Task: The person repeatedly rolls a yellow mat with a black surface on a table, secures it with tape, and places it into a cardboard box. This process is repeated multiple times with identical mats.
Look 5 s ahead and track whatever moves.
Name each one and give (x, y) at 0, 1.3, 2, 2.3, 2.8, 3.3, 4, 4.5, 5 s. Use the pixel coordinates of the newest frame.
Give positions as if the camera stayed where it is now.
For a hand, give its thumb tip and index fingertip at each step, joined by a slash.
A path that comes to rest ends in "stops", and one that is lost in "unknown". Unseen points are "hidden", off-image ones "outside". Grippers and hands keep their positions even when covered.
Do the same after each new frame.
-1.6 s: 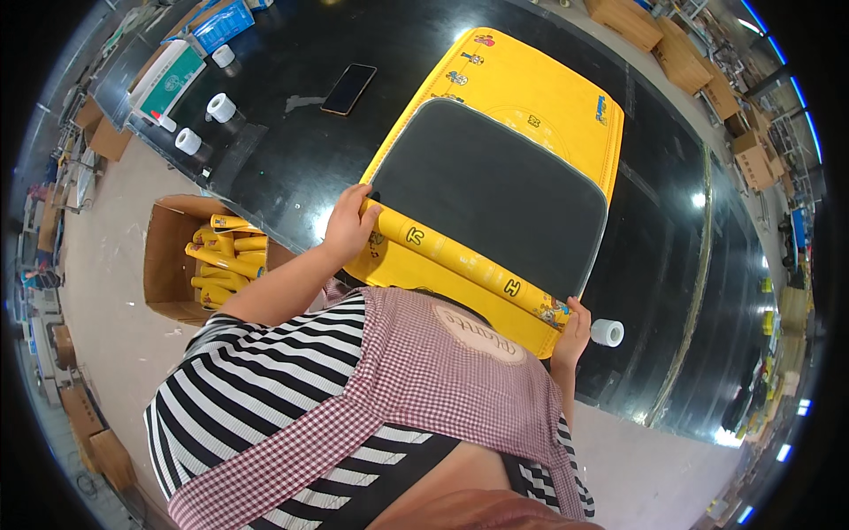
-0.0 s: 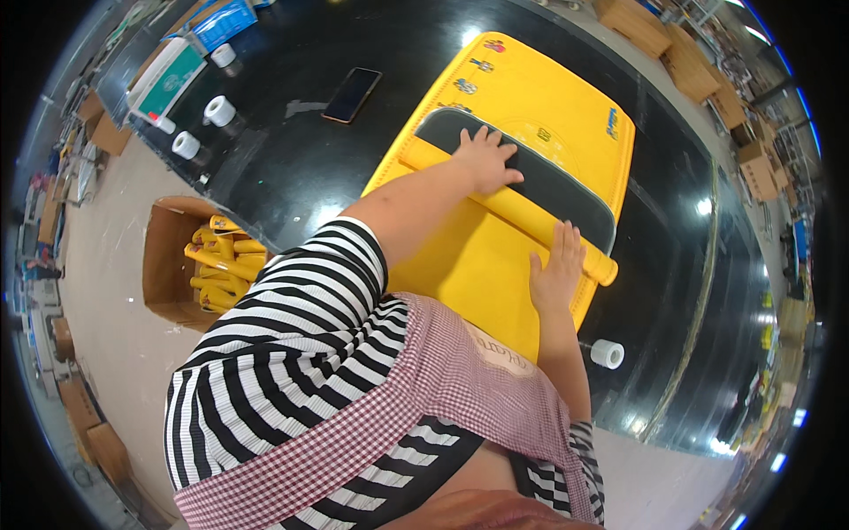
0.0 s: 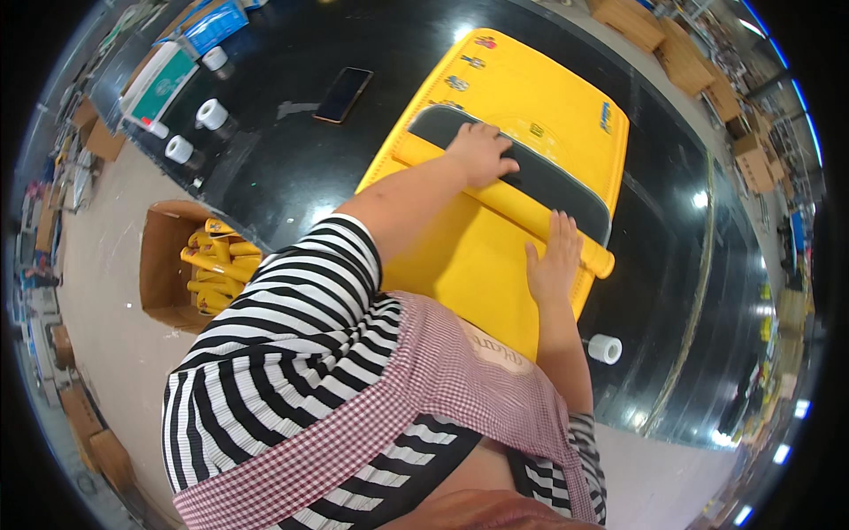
yellow mat with black backing: (507, 203) (478, 273) (486, 273) (483, 268) (476, 272) (479, 270) (475, 261) (488, 236) (507, 203)
roll of clear tape: (605, 348) (605, 348) (616, 341) (544, 293) (510, 275) (509, 293) (473, 292) (498, 268) (536, 184)
left hand: (515, 165)/(505, 147) (454, 291)/(462, 248) (461, 282)/(467, 242) (462, 283)/(469, 240) (498, 287)/(515, 271) (512, 274)/(520, 270) (457, 229)/(463, 215) (466, 251)/(481, 215) (494, 212)/(512, 182)
right hand: (531, 243)/(555, 214) (496, 305)/(526, 284) (621, 340)/(621, 332) (532, 283)/(538, 273) (504, 264)/(505, 263) (490, 272)/(541, 234) (476, 285)/(507, 238) (493, 265)/(506, 234) (533, 193)/(531, 186)

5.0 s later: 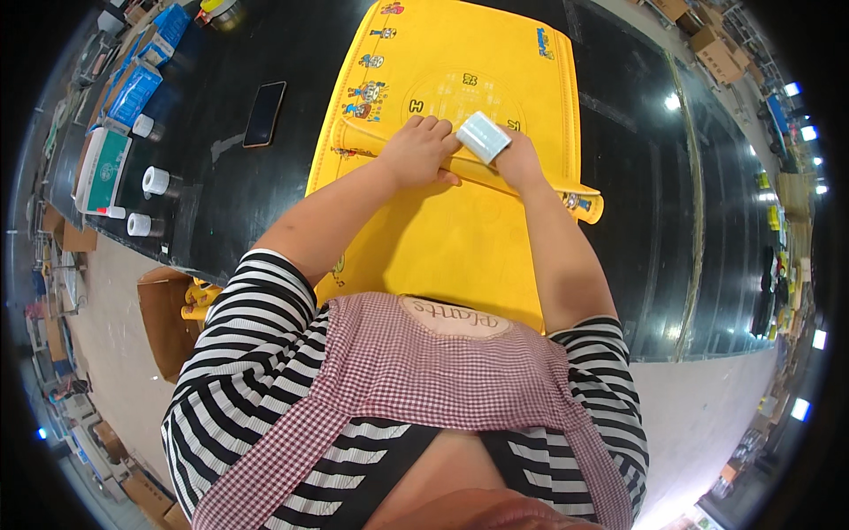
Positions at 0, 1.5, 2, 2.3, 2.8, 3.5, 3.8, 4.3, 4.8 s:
yellow mat with black backing: (462, 164) (457, 91) (431, 126) (235, 185) (213, 344) (213, 344) (213, 344) hidden hidden
yellow mat with black backing: (454, 113) (454, 113) (454, 113) (454, 113) (454, 113) (433, 198) (436, 186) (469, 218) (466, 227)
roll of clear tape: (483, 136) (464, 106) (593, 248) (617, 277) (618, 268) (611, 279) stops
left hand: (450, 179)/(458, 142) (450, 111)/(445, 83) (442, 132)/(422, 123) (266, 216)/(229, 188) (183, 261)/(169, 259) (324, 253)/(310, 230) (324, 254)/(311, 230) (310, 250)/(312, 233) (312, 242)/(316, 227)
right hand: (485, 145)/(482, 138) (460, 108)/(462, 88) (591, 242)/(591, 231) (629, 274)/(614, 284) (634, 263)/(616, 275) (544, 292)/(568, 271) (537, 294)/(560, 277) (537, 292)/(553, 273) (543, 290)/(553, 276)

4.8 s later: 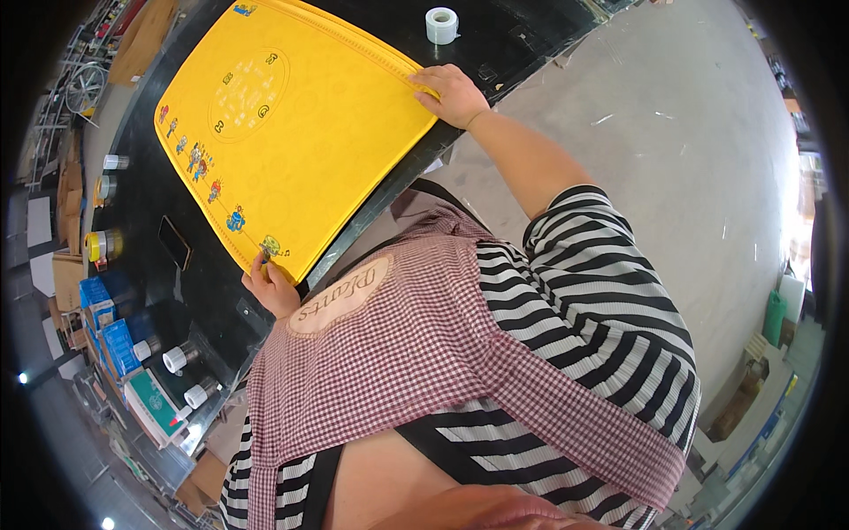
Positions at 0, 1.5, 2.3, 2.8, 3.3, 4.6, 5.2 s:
yellow mat with black backing: (281, 130) (232, 115) (156, 72) (267, 129) (164, 55) (248, 129) (252, 138)
left hand: (268, 265)/(261, 255) (299, 156)/(232, 148) (97, 199)/(91, 195) (319, 266)/(319, 258) unknown
right hand: (419, 94)/(413, 79) (252, 128)/(252, 123) outside (437, 84)/(435, 89) unknown

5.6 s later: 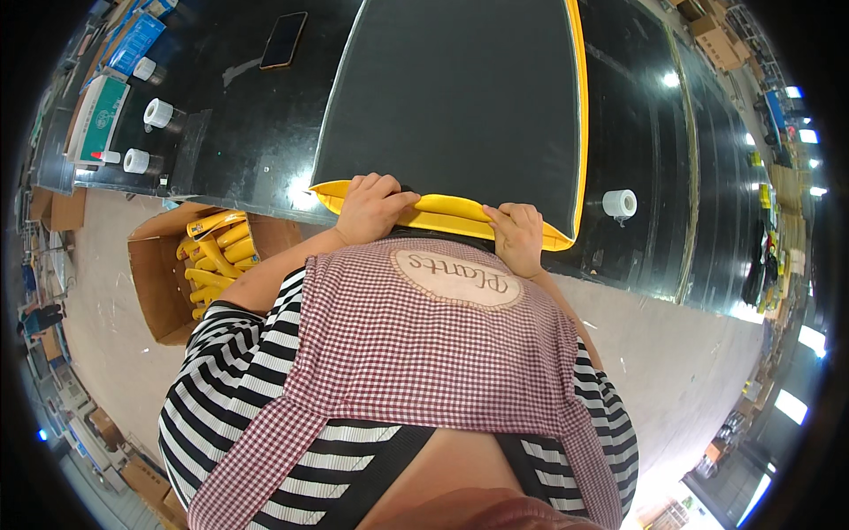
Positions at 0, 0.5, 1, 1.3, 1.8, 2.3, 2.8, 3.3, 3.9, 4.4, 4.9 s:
yellow mat with black backing: (458, 99) (459, 97) (457, 96) (458, 96) (457, 97) (458, 97) (461, 95) (454, 91) (462, 59) (468, 54) (458, 153)
left hand: (408, 210)/(415, 196) (409, 188)/(408, 188) (411, 188)/(408, 182) (387, 200)/(403, 183) (388, 178)/(369, 174) (379, 181)/(358, 178) (368, 182)/(366, 172) (389, 199)/(387, 153) (427, 82)/(419, 52) (438, 81)/(442, 52) (391, 181)/(399, 154)
right hand: (494, 222)/(487, 210) (491, 203)/(491, 203) (492, 202)/(500, 199) (519, 214)/(499, 199) (523, 201)/(520, 192) (526, 206)/(537, 206) (530, 206)/(537, 198) (507, 223)/(525, 185) (507, 147)/(517, 116) (506, 93)/(513, 69) (511, 207)/(517, 180)

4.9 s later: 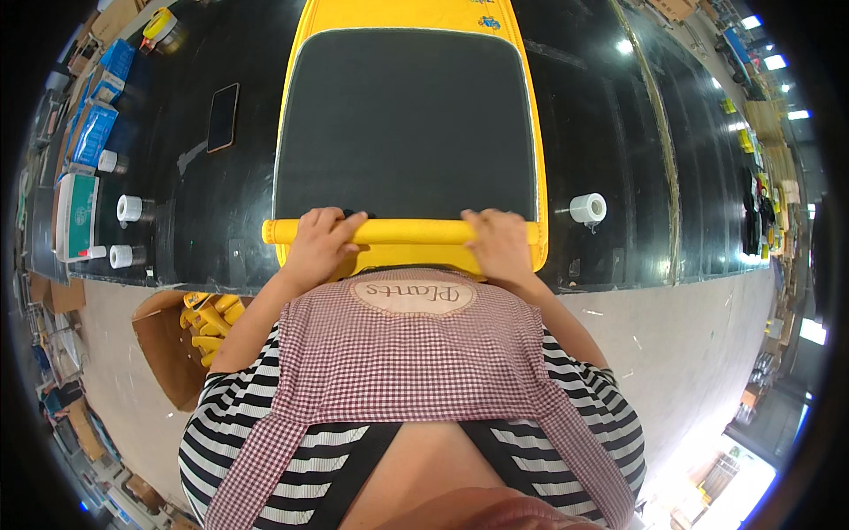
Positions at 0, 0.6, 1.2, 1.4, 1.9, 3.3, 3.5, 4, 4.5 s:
yellow mat with black backing: (409, 199) (406, 207) (401, 177) (392, 129) (409, 73) (402, 172) (411, 158) (411, 157) (400, 167)
roll of clear tape: (588, 208) (588, 208) (588, 208) (588, 208) (588, 208) (588, 208) (589, 208) (591, 207) (422, 155)
left hand: (350, 242)/(352, 214) (303, 229)/(295, 213) (395, 223)/(390, 175) (393, 98)/(387, 74) (400, 93)/(400, 65) (412, 213)/(431, 171) (411, 182)/(433, 139) (409, 180)/(436, 142) (409, 185)/(401, 131)
right hand: (474, 239)/(475, 212) (520, 243)/(532, 225) (466, 177)/(467, 145) (427, 159)/(432, 125) (423, 79)/(438, 63) (518, 148)/(539, 123) (571, 129)/(582, 117) (603, 203)/(597, 198) (424, 147)/(422, 142)

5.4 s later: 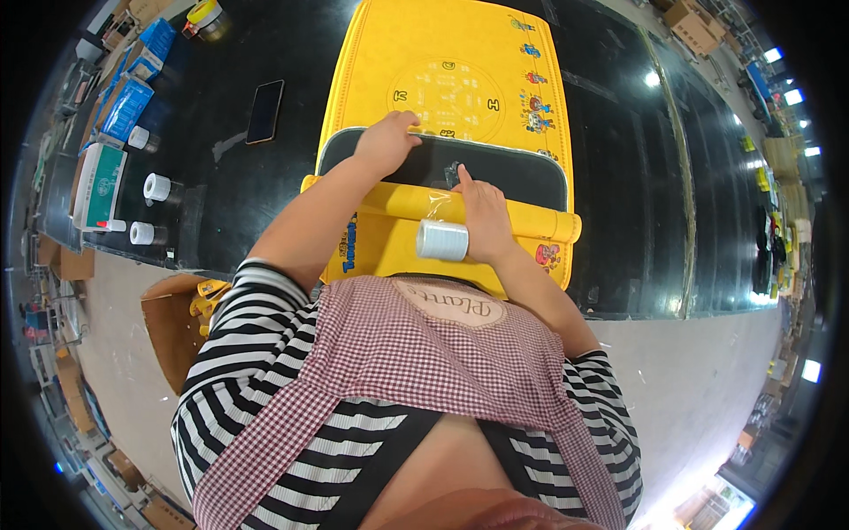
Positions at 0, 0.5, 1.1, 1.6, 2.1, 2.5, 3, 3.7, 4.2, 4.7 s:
yellow mat with black backing: (438, 199) (443, 155) (452, 103) (444, 197) (451, 122) (451, 84) (187, 161) (207, 344) (207, 344) hidden
yellow mat with black backing: (448, 119) (448, 119) (448, 119) (448, 119) (448, 119) (448, 119) (448, 119) (448, 119) (428, 160) (452, 79)
roll of clear tape: (442, 240) (460, 159) (467, 65) (457, 242) (470, 77) (454, 98) (602, 245) (608, 243) stops
left hand: (420, 149)/(418, 134) (429, 177)/(433, 134) (434, 115)/(441, 86) (421, 207)/(429, 169) (439, 157)/(445, 125) (448, 97)/(443, 72) (219, 160)/(202, 162) (257, 249)/(248, 243) (342, 245)/(324, 232) (230, 73)/(253, 66)
right hand: (448, 224)/(464, 168) (456, 165)/(455, 134) (463, 79)/(464, 69) (456, 232)/(447, 203) (468, 86)/(467, 72) (455, 106)/(451, 82) (612, 250)/(608, 244) (593, 256)/(599, 256) (557, 257)/(570, 254) (688, 177)/(673, 152)

